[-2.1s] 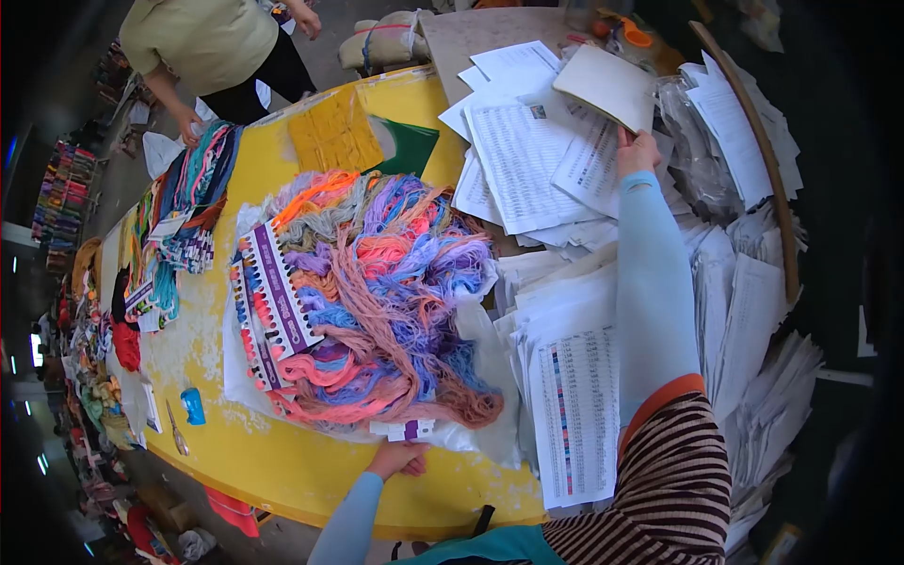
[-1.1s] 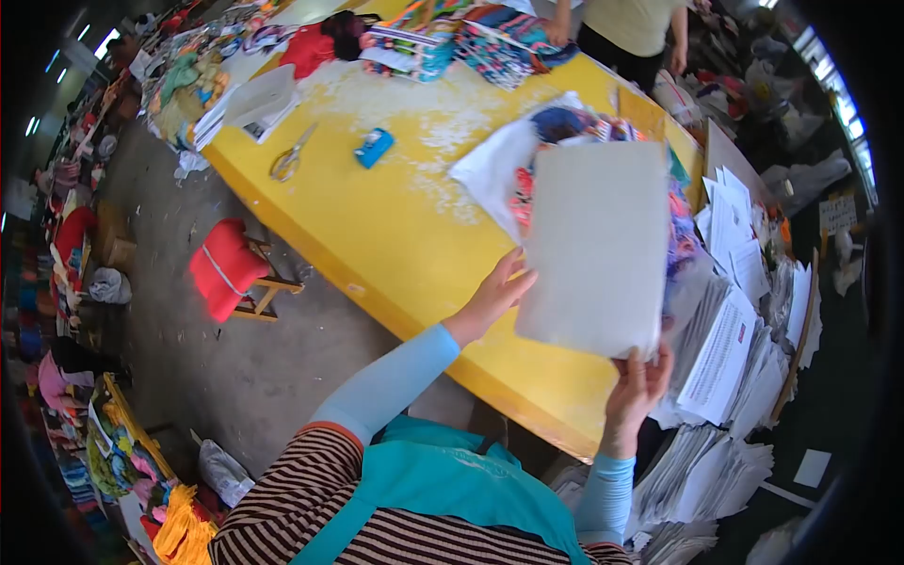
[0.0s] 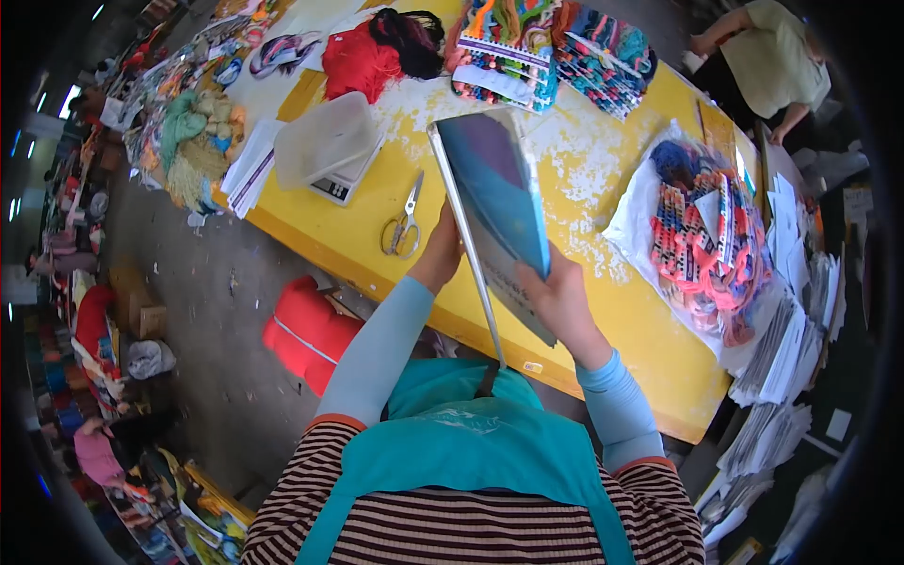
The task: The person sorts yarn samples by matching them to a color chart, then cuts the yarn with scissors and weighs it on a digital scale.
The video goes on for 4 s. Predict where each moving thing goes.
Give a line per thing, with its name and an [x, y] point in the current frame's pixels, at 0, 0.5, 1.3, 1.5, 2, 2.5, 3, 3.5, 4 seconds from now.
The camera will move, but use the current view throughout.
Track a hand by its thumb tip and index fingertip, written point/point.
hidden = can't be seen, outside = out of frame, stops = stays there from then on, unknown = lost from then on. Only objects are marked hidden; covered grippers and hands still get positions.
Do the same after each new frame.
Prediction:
folding color chart book: [494, 219] [539, 141] [472, 137] [470, 130] [468, 124] [439, 141] [444, 147] [455, 157] [455, 157]
left hand: [445, 196]/[470, 191] [417, 83]/[424, 70] [398, 67]/[405, 56] [399, 67]/[405, 57] [396, 64]/[399, 54] [371, 65]/[373, 56] [360, 66]/[365, 54] [246, 233]/[251, 230] [254, 250]/[257, 248]
right hand: [522, 268]/[524, 246] [534, 225]/[542, 215] [445, 146]/[471, 118] [448, 137]/[473, 102] [423, 170]/[410, 163] [382, 245]/[377, 245] [347, 226]/[337, 202] [322, 277]/[331, 283] [332, 289]/[340, 293]

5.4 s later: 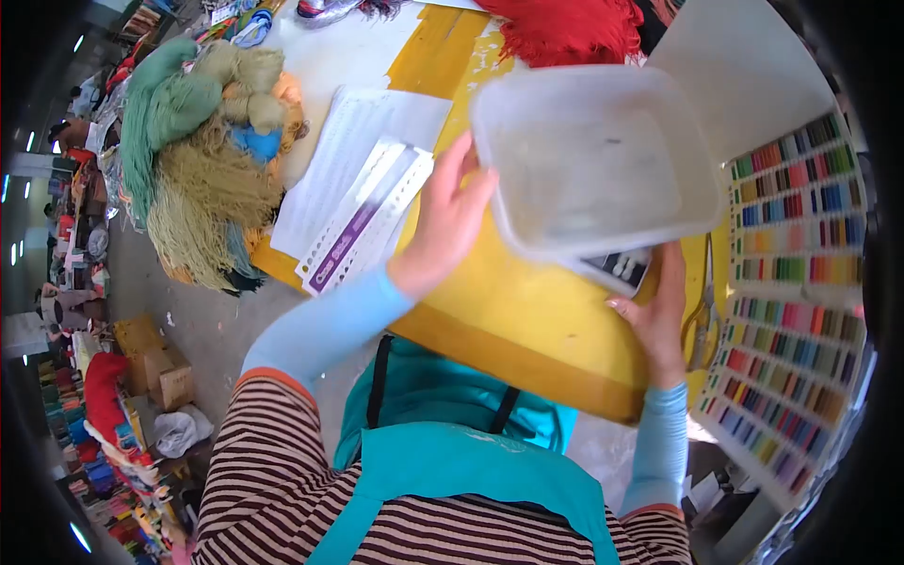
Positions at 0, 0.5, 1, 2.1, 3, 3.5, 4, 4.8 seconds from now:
clear plastic tub: [596, 158] [619, 129] [660, 143] [676, 142] [685, 133] stops
digital scale: [616, 268] [607, 248] [634, 259] [643, 224] stops
sage green yarn skein: [153, 113] [153, 113] [153, 113] [153, 113] [169, 95] [85, 200] [254, 327] [271, 293]
red yarn bundle: [565, 28] [565, 28] [565, 28] outside stops
left hand: [495, 173]/[479, 127] [490, 257]/[478, 201] [613, 256]/[590, 196] [534, 35]/[526, 24] [152, 84]/[145, 93] [58, 220]/[67, 212] [203, 361]/[210, 337] [215, 321]/[247, 291]
right hand: [616, 291]/[668, 232] [621, 286]/[660, 252] [640, 290]/[684, 265] [650, 264]/[697, 236] [675, 266]/[697, 250] [635, 304]/[661, 286] [329, 311]/[306, 272] [328, 293]/[322, 274]

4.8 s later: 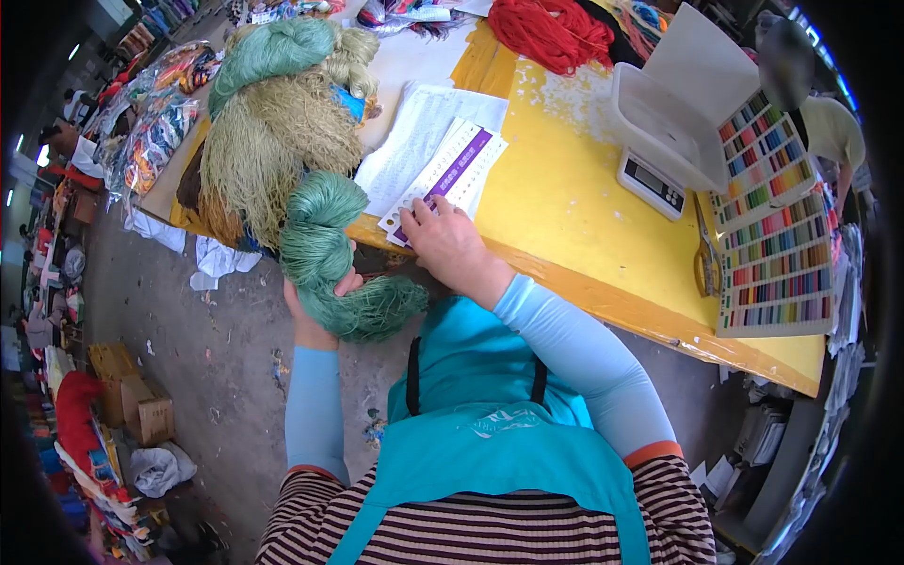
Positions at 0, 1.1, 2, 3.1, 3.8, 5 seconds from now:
sage green yarn skein: [328, 261] [249, 145] [271, 142] hidden hidden hidden
stack of white and purple thread cards: [452, 175] [424, 181] [449, 163] hidden hidden hidden
left hand: [293, 256]/[336, 227] [233, 85]/[207, 72] [419, 170]/[421, 148] [179, 432]/[185, 435] [223, 480]/[229, 478] outside
right hand: [421, 236]/[416, 217] [411, 262]/[393, 215] [412, 239]/[421, 204] [194, 257]/[198, 249] [163, 327]/[165, 327] [163, 529]/[164, 527]

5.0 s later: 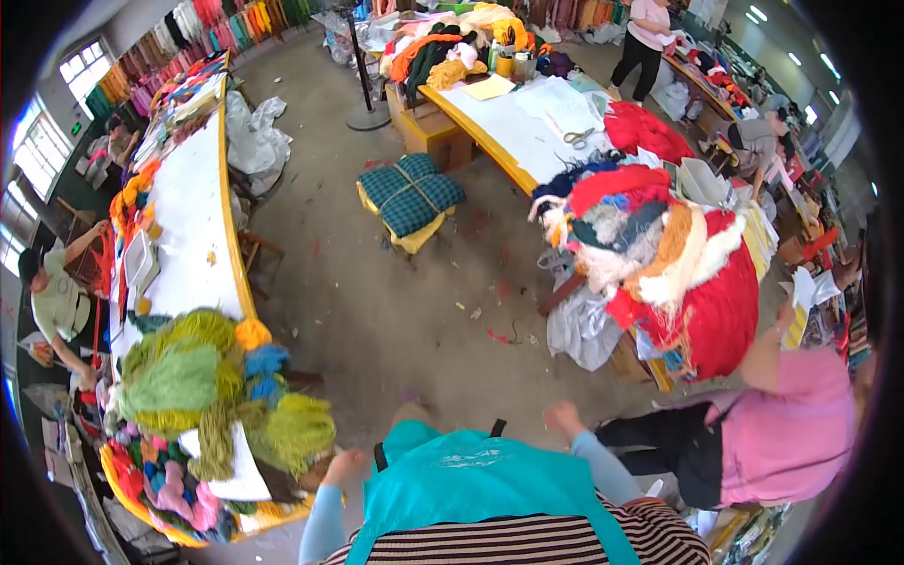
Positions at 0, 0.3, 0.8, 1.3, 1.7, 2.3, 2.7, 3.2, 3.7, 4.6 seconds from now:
black yarn skein: hidden hidden [447, 53] [447, 53] [446, 52] [446, 33] [446, 27] outside outside [303, 363]
bright orange yarn skein: [417, 51] [417, 51] [417, 51] [417, 51] [417, 51] [416, 53] [423, 46] [443, 56] [426, 59] [426, 59]
dark green yarn skein: [424, 65] [424, 65] [424, 65] [424, 65] [424, 65] [424, 65] [423, 58] [443, 61] [431, 37] hidden
left hand: [365, 454]/[363, 454] [343, 339]/[342, 344] [386, 134]/[384, 133] [383, 215]/[381, 228] [402, 202]/[400, 212] [437, 45]/[429, 27] [423, 32]/[424, 29] [438, 44]/[438, 43] [437, 47]/[432, 42] [296, 331]/[297, 344]
right hand: [546, 408]/[546, 407] [496, 211]/[494, 215] [480, 54]/[479, 57] [456, 26]/[458, 26] [450, 31]/[454, 29] [452, 19]/[450, 20] [460, 12]/[460, 13] outside outside [263, 296]/[254, 304]

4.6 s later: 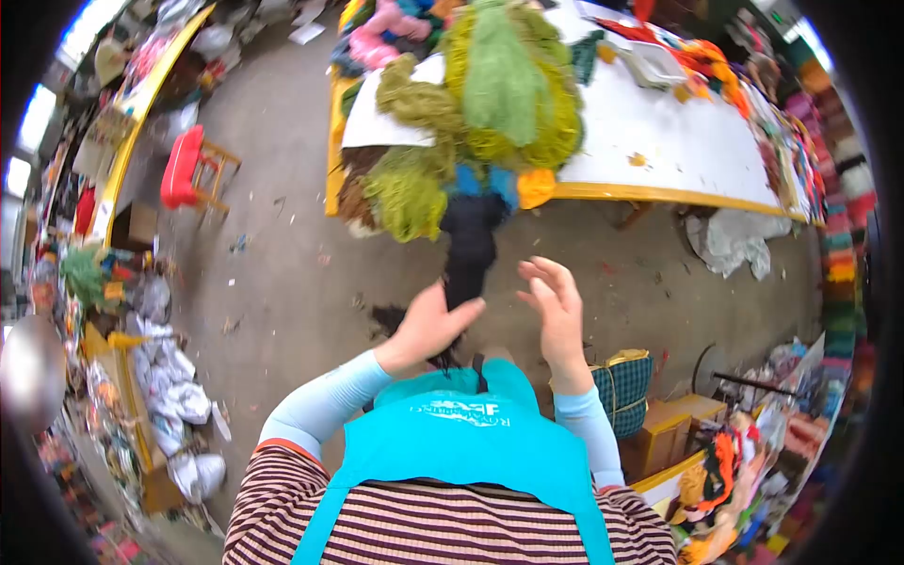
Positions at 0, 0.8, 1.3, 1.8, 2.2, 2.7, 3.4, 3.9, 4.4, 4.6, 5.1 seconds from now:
black yarn skein: [466, 261] [189, 268] [114, 255] [108, 249] [104, 224] [118, 187] [118, 187] [113, 186] [105, 166] stops
left hand: [480, 308]/[469, 294] [147, 261]/[133, 245] [91, 246]/[85, 237] [86, 246]/[85, 240] [79, 220]/[79, 216] [99, 197]/[100, 199] [111, 196]/[112, 197] [106, 206]/[99, 213] [103, 209]/[102, 217] [104, 212]/[106, 217] [101, 201]/[102, 204]
right hand: [539, 284]/[538, 261] [162, 246]/[159, 260] [171, 218]/[179, 215] [158, 199]/[163, 198] [125, 194]/[126, 191] [127, 164]/[128, 164] [121, 159]/[120, 161] [113, 178]/[109, 182] [107, 182]/[107, 185] [105, 194]/[108, 198] [102, 185]/[98, 183]

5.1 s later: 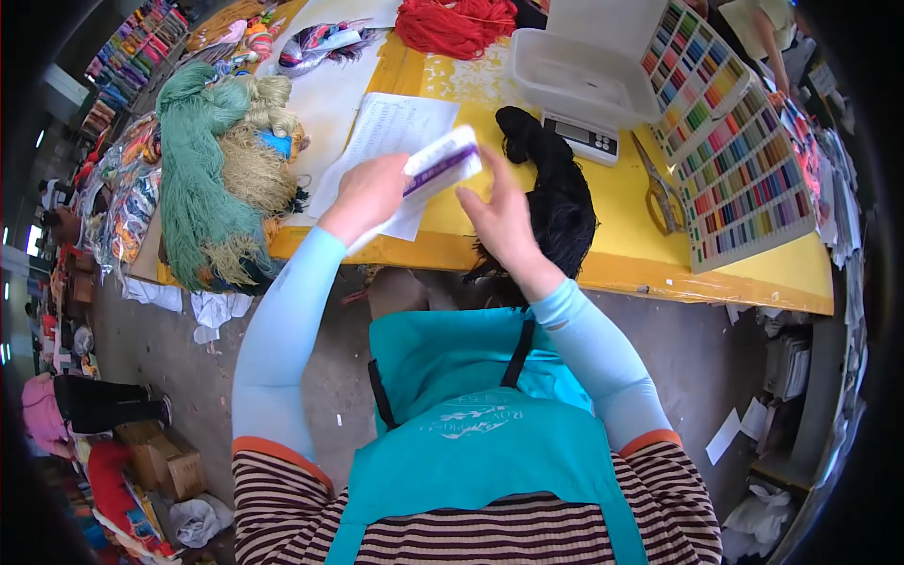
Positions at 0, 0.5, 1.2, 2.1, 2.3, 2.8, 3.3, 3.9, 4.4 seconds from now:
stack of white and purple thread cards: [431, 172] [485, 189] [439, 190] [470, 209] [468, 212] [479, 213] [480, 211] [496, 198] [489, 203]
printed white paper sheet: [393, 138] [385, 155] [340, 144] stops
left hand: [406, 182]/[401, 180] [390, 204]/[383, 167] [416, 197]/[428, 204] [428, 218]/[425, 220] [436, 221]/[442, 230] [443, 223]/[444, 232] [436, 256]/[436, 227] [434, 260]/[436, 233] [437, 258]/[430, 228]
right hand: [459, 190]/[474, 155] [486, 209]/[480, 206] [455, 210]/[451, 206] [490, 221]/[483, 222] [489, 225]/[483, 225] [501, 228]/[497, 227] [500, 224]/[499, 223] [511, 216]/[509, 215] [508, 215]/[507, 212]

